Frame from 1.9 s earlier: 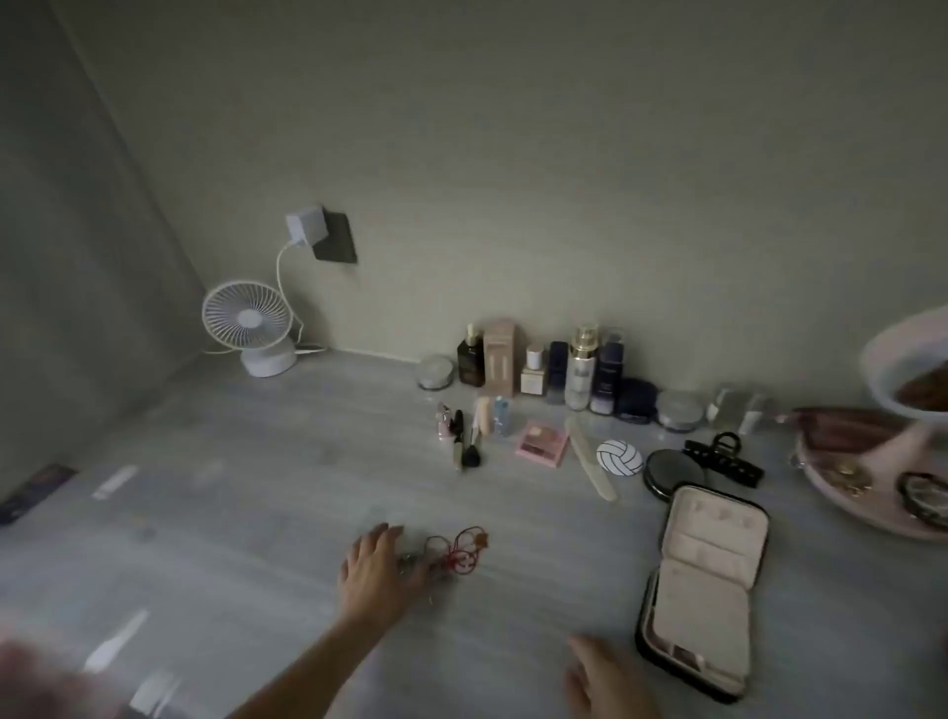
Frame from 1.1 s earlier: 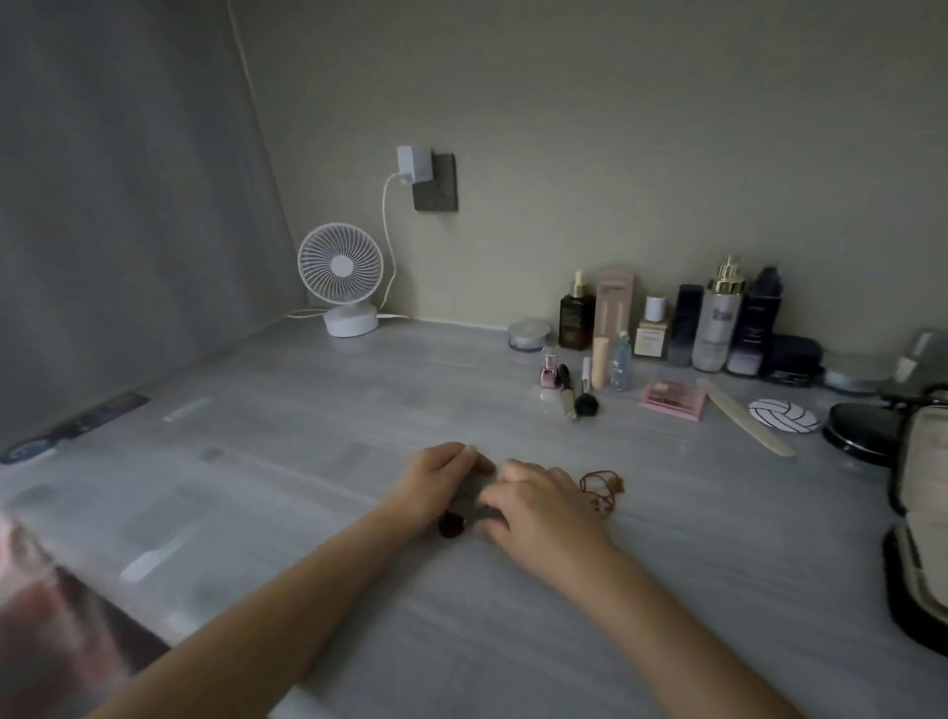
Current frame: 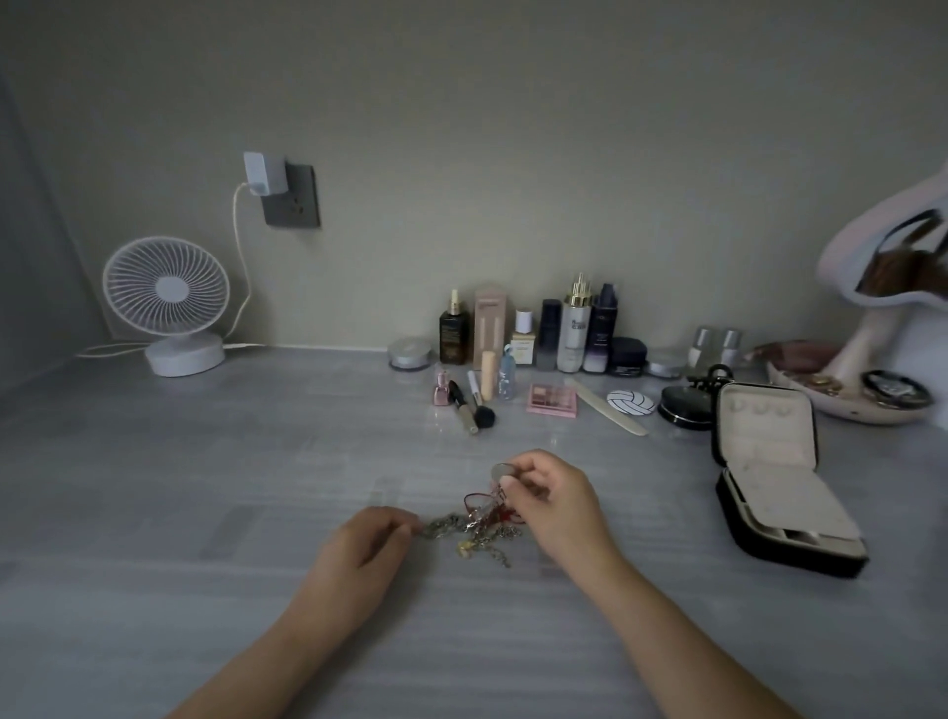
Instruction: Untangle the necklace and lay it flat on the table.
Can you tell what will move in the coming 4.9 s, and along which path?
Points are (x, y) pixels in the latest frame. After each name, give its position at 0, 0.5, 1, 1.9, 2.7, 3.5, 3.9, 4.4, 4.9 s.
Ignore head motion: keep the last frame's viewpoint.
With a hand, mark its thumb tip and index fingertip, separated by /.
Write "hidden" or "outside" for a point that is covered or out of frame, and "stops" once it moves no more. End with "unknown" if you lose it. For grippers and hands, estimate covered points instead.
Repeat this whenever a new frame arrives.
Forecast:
silver necklace with round pendant: (496, 494) (500, 480) (520, 429) (566, 423) (587, 320) (518, 398) (543, 396) (525, 435) (510, 473)
left hand: (410, 529)/(433, 523) (419, 530)/(425, 541) (522, 448)/(529, 453) (480, 437)/(492, 448) (467, 442)/(477, 458) (497, 451)/(516, 460) (477, 433)/(491, 447) (442, 447)/(437, 466) (417, 451)/(414, 456)
right hand: (500, 481)/(498, 481) (509, 463)/(509, 453) (527, 409)/(527, 406) (620, 387)/(618, 386) (656, 267)/(663, 268) (533, 318)/(525, 319) (583, 316)/(578, 315) (610, 409)/(606, 406) (602, 453)/(607, 451)

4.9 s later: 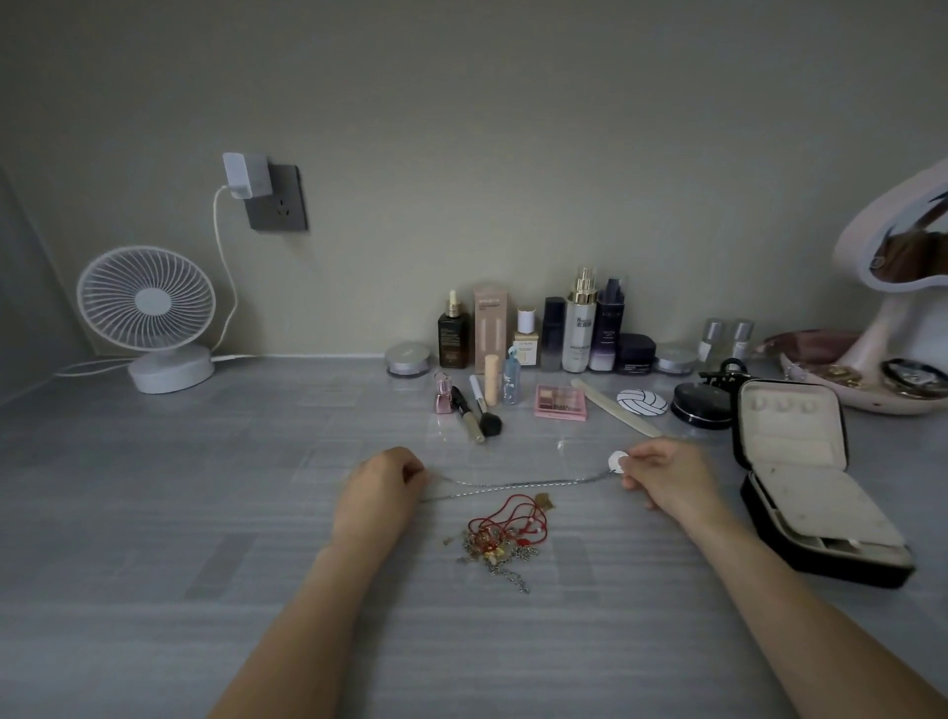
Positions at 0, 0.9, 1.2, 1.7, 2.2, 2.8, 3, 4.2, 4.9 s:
silver necklace with round pendant: (521, 485) (510, 492) (514, 493) (535, 534) stops
thin necklace with pink pendant: hidden hidden hidden hidden hidden hidden (511, 541) (541, 473) (548, 444)
red cord necklace: (510, 523) (510, 523) (510, 523) (503, 526) (500, 520) (509, 516) (507, 519) (521, 546) (521, 546)
left hand: (421, 466)/(419, 471) (395, 498)/(397, 498) (402, 480)/(395, 483) (479, 526)/(480, 516) (466, 517)/(465, 515) (495, 542)/(496, 537) (500, 541)/(494, 537) (518, 477)/(536, 490) (517, 477)/(530, 506)
right hand: (618, 460)/(624, 458) (621, 468)/(623, 468) (622, 466)/(622, 472) (520, 516)/(510, 496) (523, 519)/(521, 508) (512, 542)/(526, 556) (521, 525)/(522, 531) (560, 441)/(560, 442) (595, 398)/(594, 396)

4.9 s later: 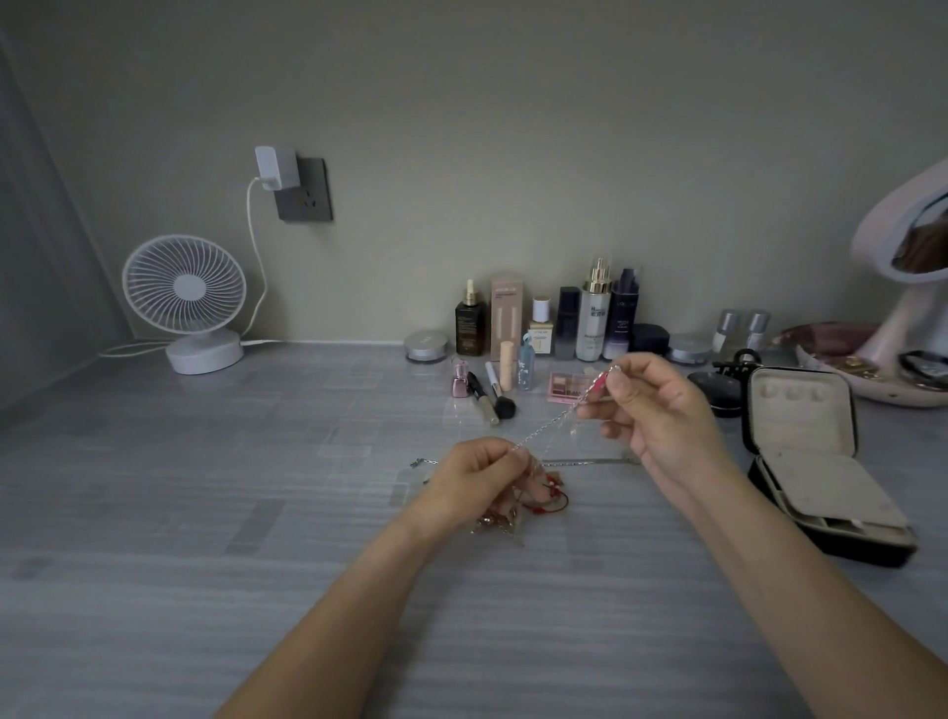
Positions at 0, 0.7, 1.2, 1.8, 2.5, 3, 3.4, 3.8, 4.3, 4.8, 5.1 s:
thin necklace with pink pendant: (558, 420) (563, 385) (575, 379) (599, 365) (600, 388) (568, 401) (548, 384) (519, 428) (522, 440) stops
left hand: (529, 451)/(541, 477) (544, 456)/(544, 497) (525, 434)/(511, 477) (488, 418)/(494, 444) (504, 439)/(495, 469) (445, 395)/(451, 426) (411, 373)/(423, 388) (405, 413)/(406, 444) (419, 422)/(406, 443) (401, 421)/(395, 417) (421, 434)/(420, 434)
right hand: (605, 377)/(603, 374) (600, 304)/(600, 309) (665, 255)/(667, 258) (721, 282)/(720, 286) (710, 282)/(713, 287) (713, 363)/(706, 368) (690, 355)/(686, 362) (626, 409)/(633, 412) (625, 438)/(631, 440) (638, 433)/(634, 437) (638, 435)/(634, 438)

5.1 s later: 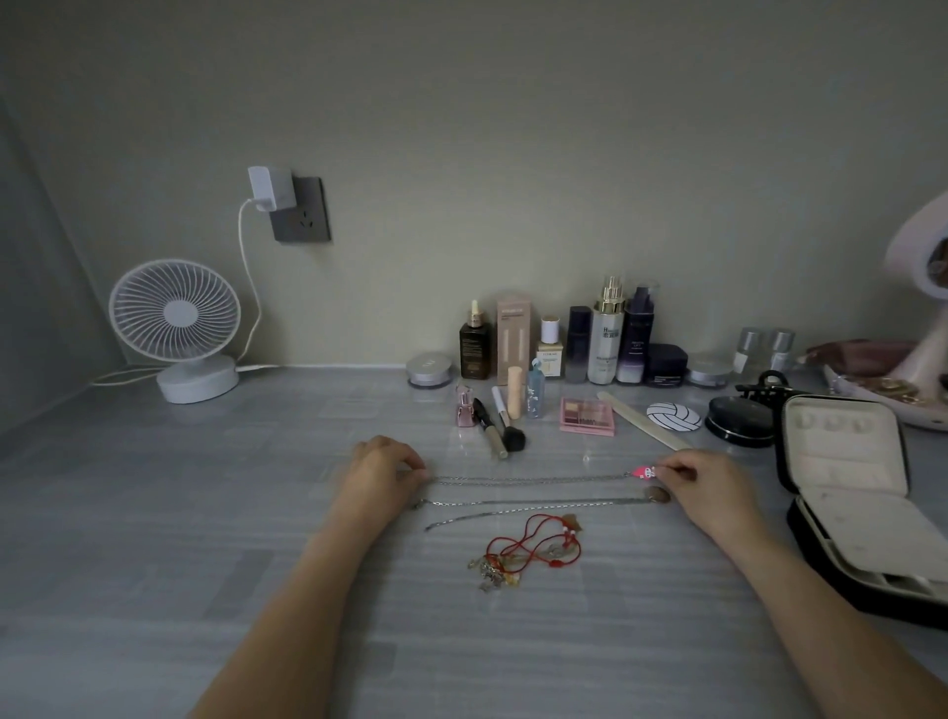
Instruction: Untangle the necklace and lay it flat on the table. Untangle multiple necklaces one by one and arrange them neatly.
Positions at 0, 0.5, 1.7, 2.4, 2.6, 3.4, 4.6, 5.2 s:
thin necklace with pink pendant: (533, 479) (535, 480) (534, 522) stops
gold necklace with black pendant: hidden hidden (553, 538) (567, 519) (566, 513) (565, 467) (611, 551) (601, 577)
red cord necklace: (535, 544) (535, 544) (529, 546) (528, 552) (438, 580) (502, 571) (510, 599) (510, 599)
left hand: (424, 471)/(423, 470) (405, 476)/(398, 477) (480, 531)/(481, 536) (524, 520)/(523, 499) (571, 531)/(573, 492) (496, 460)/(500, 509) (554, 525)/(568, 533) (558, 548)/(558, 543)
right hand: (661, 470)/(656, 473) (659, 476)/(656, 475) (579, 523)/(567, 518) (581, 501)/(586, 502) (566, 506)/(555, 494) (618, 451)/(607, 447) (636, 569)/(646, 575) (550, 538)/(565, 561)

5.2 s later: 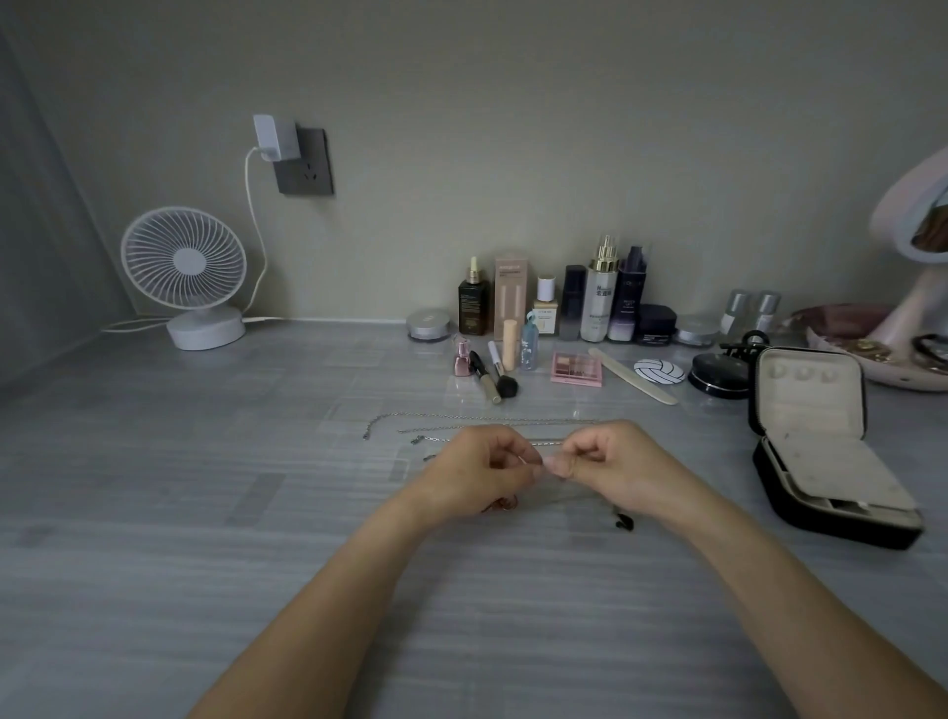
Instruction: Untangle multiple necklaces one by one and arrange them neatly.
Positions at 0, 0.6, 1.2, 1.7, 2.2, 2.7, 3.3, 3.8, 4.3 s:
gold necklace with black pendant: (578, 492) (574, 519) (556, 548) (585, 505) (609, 500) (587, 507) (577, 533) (574, 534) (557, 497)
red cord necklace: (501, 503) (489, 491) (492, 481) (487, 480) (473, 474) (449, 485) stops
left hand: (542, 471)/(542, 465) (513, 503)/(512, 501) (509, 501)/(515, 482) (496, 500)/(507, 481) (486, 491)/(485, 472) (570, 460)/(579, 470) (532, 489)/(507, 514) (559, 474)/(568, 474) (555, 439)/(579, 473)
right hand: (535, 459)/(547, 478) (548, 508)/(563, 528) (538, 486)/(541, 490) (562, 429)/(556, 416) (595, 401)/(594, 385) (569, 425)/(563, 420) (610, 530)/(615, 532) (606, 530)/(608, 524) (575, 449)/(583, 441)

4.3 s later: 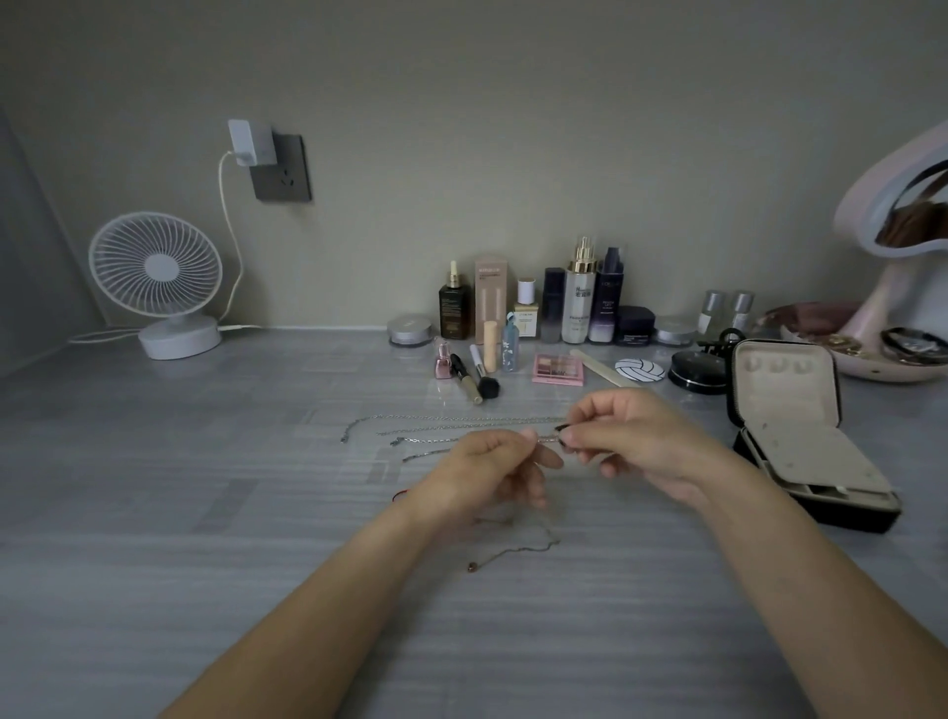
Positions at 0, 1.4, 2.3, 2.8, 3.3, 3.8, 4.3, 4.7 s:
gold necklace with black pendant: (538, 489) (505, 398) (498, 410) (484, 409) stops
red cord necklace: (401, 495) (401, 495) (401, 495) (401, 495) (458, 469) (447, 518) (460, 521) (463, 530)
necklace with silver ring pendant: (458, 496) (458, 496) (458, 496) (458, 496) (482, 493) (492, 498) stops
left hand: (535, 431)/(559, 465) (418, 381)/(415, 402) (413, 390)/(410, 390) (449, 423)/(447, 421) (482, 481)/(475, 475) (479, 471)/(487, 467) (480, 457)/(488, 465) (496, 469)/(499, 485)
right hand: (555, 440)/(562, 432) (597, 394)/(598, 397) (579, 400)/(572, 401) (517, 402)/(515, 401) (502, 510)/(494, 488) (507, 492)/(501, 487) (503, 484)/(497, 475) (490, 471)/(486, 456)

